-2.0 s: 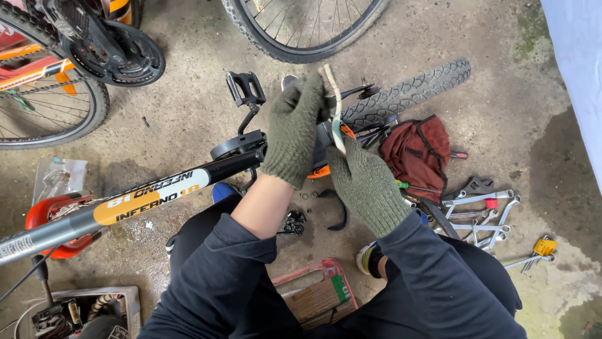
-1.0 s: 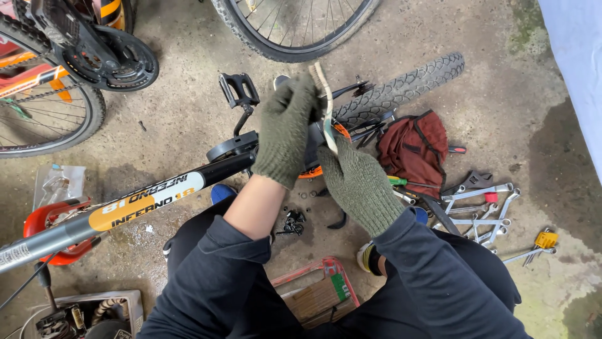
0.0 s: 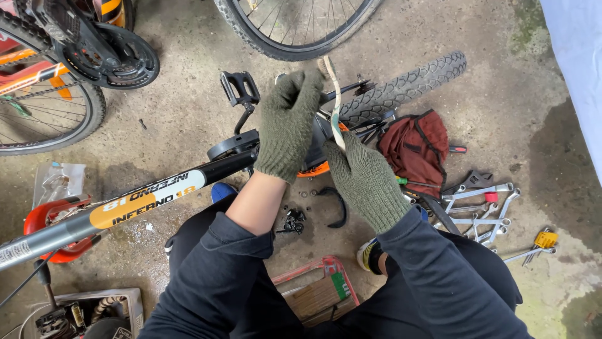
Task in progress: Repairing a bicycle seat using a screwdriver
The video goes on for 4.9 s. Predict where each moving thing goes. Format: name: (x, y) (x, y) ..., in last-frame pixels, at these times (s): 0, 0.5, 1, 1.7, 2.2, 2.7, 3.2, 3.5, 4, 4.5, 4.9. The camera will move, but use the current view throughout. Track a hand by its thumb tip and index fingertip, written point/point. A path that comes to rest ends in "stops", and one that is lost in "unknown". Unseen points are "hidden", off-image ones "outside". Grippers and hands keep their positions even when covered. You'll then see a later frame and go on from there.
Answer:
left hand: (317, 72)/(315, 98) (315, 70)/(319, 91) (319, 69)/(323, 93) (304, 70)/(312, 90) (320, 78)/(325, 103) (324, 85)/(330, 102) (325, 83)/(328, 102) (312, 73)/(314, 98) (311, 76)/(315, 93) (314, 72)/(321, 98) (306, 78)/(312, 87)
right hand: (332, 156)/(337, 131) (332, 157)/(337, 129) (332, 157)/(336, 136) (327, 162)/(335, 137) (333, 158)/(339, 132) (333, 161)/(336, 140) (332, 156)/(335, 137) (318, 156)/(336, 144) (327, 161)/(334, 134) (316, 161)/(325, 142) (327, 163)/(334, 137)

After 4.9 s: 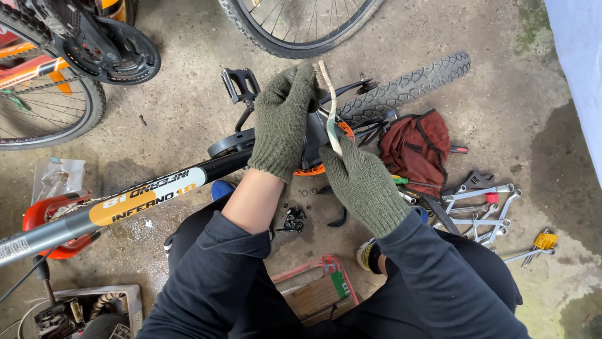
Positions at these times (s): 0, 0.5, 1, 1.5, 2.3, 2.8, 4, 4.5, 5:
white and teal toothbrush: (333, 107) (343, 104) (334, 107) (340, 103) (334, 107) (337, 100) (323, 132) (333, 214) (311, 217)
left hand: (308, 75)/(313, 84) (327, 80)/(326, 83) (306, 67)/(313, 70) (319, 66)/(323, 90) (306, 69)/(314, 72) (319, 74)/(326, 87) (289, 57)/(300, 66) (283, 56)/(294, 57) (289, 59)/(298, 59)
right hand: (327, 161)/(335, 135) (334, 157)/(339, 132) (329, 159)/(333, 137) (332, 155)/(336, 130) (327, 158)/(335, 142) (332, 150)/(337, 132) (339, 169)/(339, 154) (370, 189)/(371, 189) (343, 229)/(347, 224)

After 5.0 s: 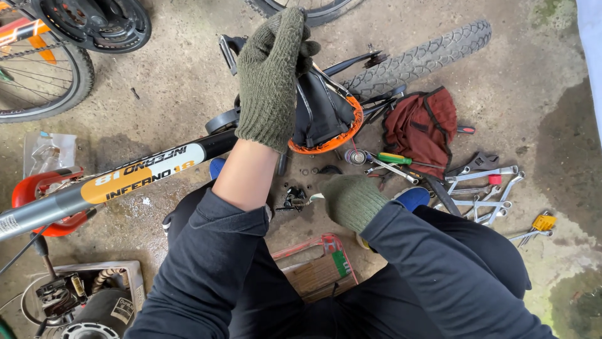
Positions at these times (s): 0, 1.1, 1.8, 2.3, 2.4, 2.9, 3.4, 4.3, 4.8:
white and teal toothbrush: (312, 199) (305, 224) stops
orange, white and black bicycle saddle: (317, 105) (317, 105) (317, 105) (317, 105) (317, 105) (317, 102) (314, 102) (328, 110) (356, 147)
left hand: (295, 21)/(304, 23) (324, 25)/(333, 29) (369, 88)/(370, 95) (359, 73)/(360, 76) (341, 54)/(341, 55) (304, 57)/(298, 40) (303, 58)/(289, 34) (305, 27)/(328, 16) (364, 64)/(389, 69)
right hand: (344, 211)/(349, 205) (341, 181)/(344, 176) (379, 101)/(382, 77) (378, 97)/(384, 82) (373, 99)/(380, 86) (330, 122)/(330, 111) (336, 105)/(336, 98) (366, 118)/(363, 105) (387, 100)/(396, 85)

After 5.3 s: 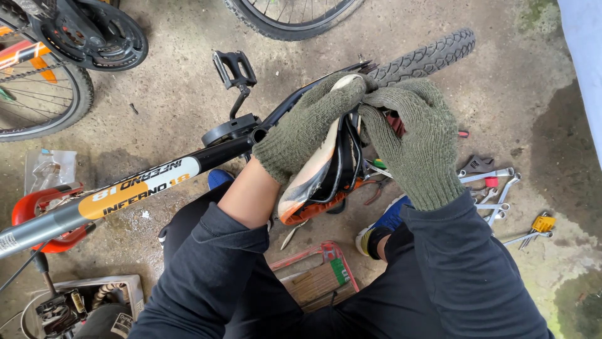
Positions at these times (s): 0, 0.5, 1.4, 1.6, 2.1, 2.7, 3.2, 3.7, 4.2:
orange, white and black bicycle saddle: (329, 158) (327, 159) (334, 160) (336, 161) (339, 162) (340, 161) (340, 161) (344, 159) (357, 156)
small metal screw: hidden hidden hidden (369, 99) (368, 95) hidden hidden hidden (383, 94)
left hand: (354, 92)/(374, 81) (358, 100)/(373, 85) (359, 96)/(378, 88) (356, 98)/(371, 81) (351, 105)/(370, 84) (333, 123)/(344, 105) (302, 162)/(311, 148) (330, 117)/(345, 105) (358, 87)/(376, 83)
right hand: (364, 112)/(374, 97) (363, 115)/(376, 98) (364, 110)/(376, 91) (365, 112)/(377, 91) (367, 111)/(379, 91) (369, 113)/(375, 92) (368, 112)/(375, 92) (373, 111)/(379, 94) (468, 84)/(457, 71)

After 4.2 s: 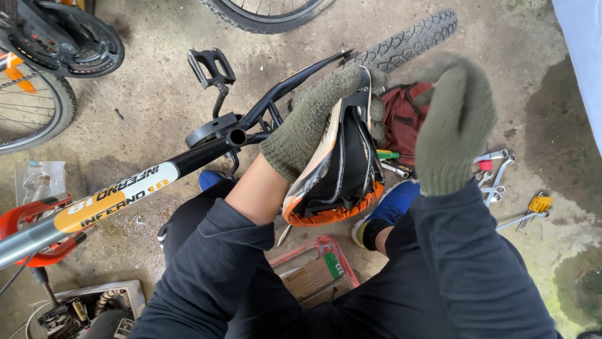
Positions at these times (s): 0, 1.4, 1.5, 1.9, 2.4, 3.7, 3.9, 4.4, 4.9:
orange, white and black bicycle saddle: (340, 155) (322, 178) (321, 174) (315, 164) (301, 150) (306, 160) stops
green and yellow screwdriver: (397, 155) (395, 166) (394, 166) (390, 143) (491, 64) (458, 56) (458, 57) (454, 57) (447, 54)
small metal screw: (363, 89) (334, 104) (331, 101) (322, 88) (303, 64) hidden hidden hidden hidden
left hand: (336, 84)/(357, 79) (221, 145)/(244, 140) (264, 92)/(287, 90) (294, 59)/(315, 60) (279, 50)/(311, 60) (295, 73)/(323, 82) (297, 74)/(325, 81) stops
right hand: (448, 74)/(436, 61) (373, 175)/(380, 155) (374, 175)/(379, 157) (391, 155)/(400, 141) (523, 51)/(567, 33) (517, 39)/(598, 2) (517, 39)/(589, 1) (505, 40)/(584, 2) (507, 53)/outside

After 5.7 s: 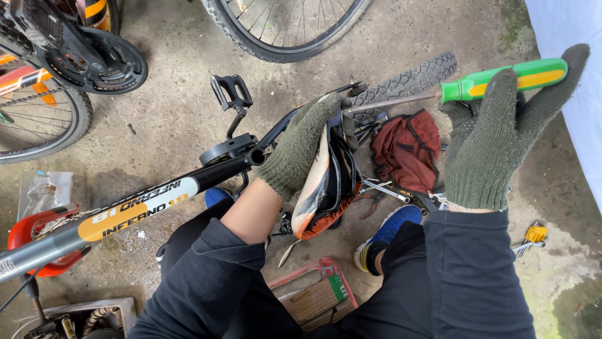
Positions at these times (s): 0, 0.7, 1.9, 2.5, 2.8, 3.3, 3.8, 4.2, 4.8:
green and yellow screwdriver: (456, 90) (452, 88) (437, 88) (435, 89) (435, 88) (435, 92) stops
left hand: (331, 104)/(350, 109) (328, 104)/(347, 107) (315, 88)/(341, 104) (317, 90)/(342, 103) (317, 89)/(343, 102) (318, 92)/(340, 105) (322, 108)/(334, 97) (326, 110)/(337, 104) (325, 100)/(342, 113)
right hand: (501, 81)/(581, 56) (502, 81)/(569, 50) (503, 95)/(539, 49) (498, 93)/(542, 48) (498, 83)/(528, 50) (504, 95)/(536, 48) (498, 89)/(532, 52) (492, 81)/(529, 56) (492, 85)/(530, 54)

